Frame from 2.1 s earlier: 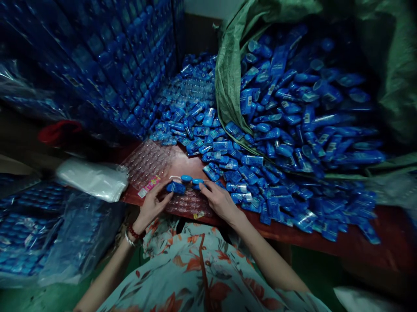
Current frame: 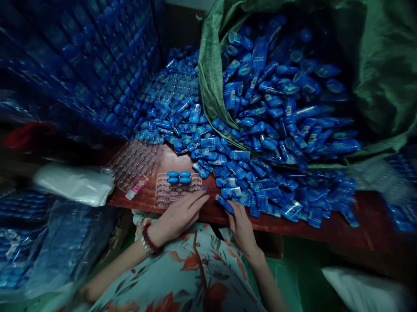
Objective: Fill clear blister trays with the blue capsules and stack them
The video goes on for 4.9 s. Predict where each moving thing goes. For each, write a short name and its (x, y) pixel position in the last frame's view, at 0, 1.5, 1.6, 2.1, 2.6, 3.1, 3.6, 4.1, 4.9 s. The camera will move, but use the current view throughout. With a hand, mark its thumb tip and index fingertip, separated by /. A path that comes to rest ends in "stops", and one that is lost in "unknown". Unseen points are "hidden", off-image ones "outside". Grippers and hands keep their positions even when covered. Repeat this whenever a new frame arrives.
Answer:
small blue capsule bottle: (204, 190) (184, 180) stops
small blue capsule bottle: (224, 204) (196, 182) stops
small blue capsule bottle: hidden hidden hidden hidden (149, 200) (160, 197) (182, 194) (183, 186) (183, 186)
small blue capsule bottle: hidden hidden hidden hidden (201, 162) (179, 198) (193, 196) (196, 187) (196, 187)
left hand: (196, 208)/(208, 196) (206, 178)/(205, 171) (207, 173)/(206, 165) (199, 171)/(207, 160) (147, 201)/(157, 193) (155, 204)/(165, 195) (179, 201)/(189, 195) (204, 199)/(212, 189) (222, 189)/(227, 180)
right hand: (228, 211)/(224, 199) (212, 167)/(205, 165) (211, 163)/(205, 163) (213, 159)/(205, 158) (204, 167)/(203, 164) (188, 205)/(183, 197) (193, 200)/(187, 195) (231, 205)/(223, 191) (233, 199)/(231, 189)

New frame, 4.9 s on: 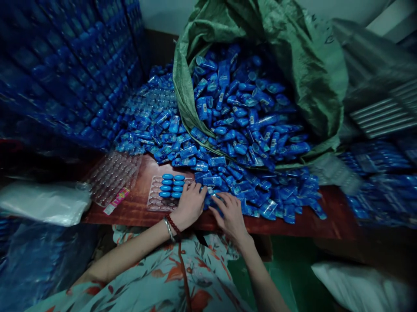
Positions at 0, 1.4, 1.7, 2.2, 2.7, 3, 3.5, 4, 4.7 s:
small blue capsule bottle: hidden (148, 199) (152, 205) (159, 210) (159, 204) (160, 200) (156, 201) stops
small blue capsule bottle: (210, 201) (183, 201) (176, 203) (175, 204) (173, 203) (171, 200) (171, 202) stops
small blue capsule bottle: hidden hidden hidden hidden hidden hidden hidden (231, 206) (177, 213)
left hand: (202, 194)/(207, 186) (151, 200)/(148, 197) (150, 209)/(153, 203) (151, 223)/(161, 213) (155, 212)/(164, 203) (158, 207)/(166, 201) (178, 210)/(189, 199) (198, 190)/(201, 186) (139, 219)/(145, 210)
right hand: (213, 203)/(211, 194) (187, 205)/(181, 199) (185, 205)/(178, 201) (182, 206)/(176, 203) (180, 207)/(174, 202) (169, 206)/(166, 202) (207, 211)/(197, 202) (226, 205)/(230, 196) (178, 219)/(180, 211)

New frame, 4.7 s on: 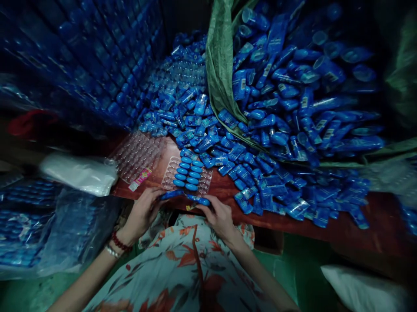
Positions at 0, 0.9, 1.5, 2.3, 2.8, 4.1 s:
small blue capsule bottle: (171, 195) (182, 197) (182, 198) stops
small blue capsule bottle: (199, 200) (192, 198) (189, 199) (193, 203) stops
left hand: (163, 201)/(169, 194) (180, 207)/(187, 205) (180, 205)/(186, 204) (189, 154)/(182, 149) (189, 154)/(186, 152) (182, 159)/(192, 155)
right hand: (201, 206)/(201, 198) (197, 203)/(193, 199) (197, 203)/(189, 195) (210, 165)/(199, 161) (217, 178)/(211, 169) (216, 181)/(205, 174)

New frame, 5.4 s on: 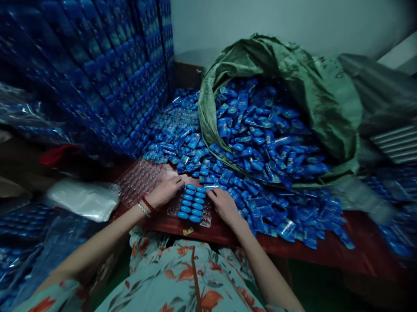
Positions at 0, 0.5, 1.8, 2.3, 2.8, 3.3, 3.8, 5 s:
small blue capsule bottle: hidden hidden (165, 185) (176, 190) (180, 190) stops
small blue capsule bottle: hidden hidden (229, 207) (214, 194) stops
small blue capsule bottle: hidden hidden hidden hidden hidden (179, 167) (161, 195) (177, 198)
small blue capsule bottle: hidden hidden hidden hidden hidden hidden (222, 210) (210, 207)
left hand: (179, 188)/(183, 187) (211, 179)/(216, 179) (163, 186)/(163, 180) (171, 194)/(179, 191) (178, 196)/(184, 193) (181, 168)/(177, 167) (158, 198)/(159, 192) (183, 173)/(184, 168)
right hand: (213, 199)/(204, 193) (219, 189)/(215, 183) (234, 208)/(235, 201) (219, 205)/(209, 199) (213, 204)/(207, 197) (201, 169)/(193, 165) (228, 211)/(225, 204) (190, 170)/(185, 168)

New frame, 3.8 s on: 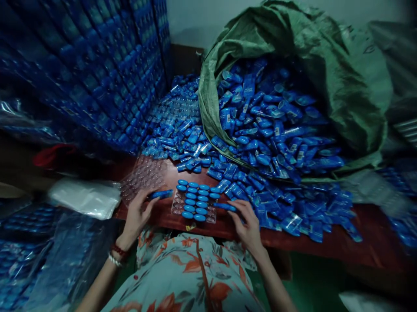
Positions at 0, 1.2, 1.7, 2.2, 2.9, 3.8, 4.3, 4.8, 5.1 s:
small blue capsule bottle: (162, 194) (179, 196) stops
small blue capsule bottle: (225, 207) (213, 203) stops
small blue capsule bottle: hidden hidden (192, 164) (162, 200) (176, 202) stops
small blue capsule bottle: hidden hidden (235, 210) (214, 211) stops
small blue capsule bottle: hidden hidden hidden hidden hidden (170, 171) (173, 211) (177, 210) (179, 209)
small blue capsule bottle: hidden hidden hidden hidden hidden (230, 218) (211, 218) (212, 216) (212, 214)
left hand: (159, 197)/(159, 190) (184, 168)/(185, 164) (185, 170)/(191, 166) (161, 202)/(159, 197) (175, 207)/(181, 200) (172, 174)/(174, 167) (166, 213)/(173, 207) (175, 215)/(182, 211) (179, 207)/(186, 199)
right hand: (231, 209)/(228, 202) (191, 166)/(186, 164) (237, 209)/(237, 198) (220, 216)/(213, 212) (213, 216)/(206, 209) (234, 220)/(230, 212) (217, 224)/(206, 219) (216, 221)/(206, 213) (229, 213)/(223, 202)

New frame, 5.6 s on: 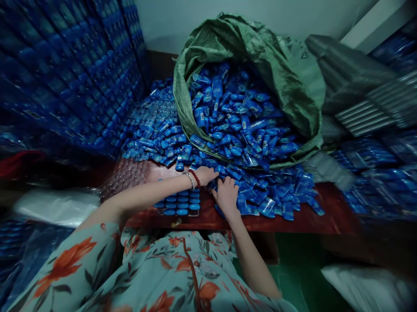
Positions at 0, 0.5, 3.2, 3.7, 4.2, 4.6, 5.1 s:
clear blister tray: (177, 205) (177, 205) hidden hidden outside hidden hidden

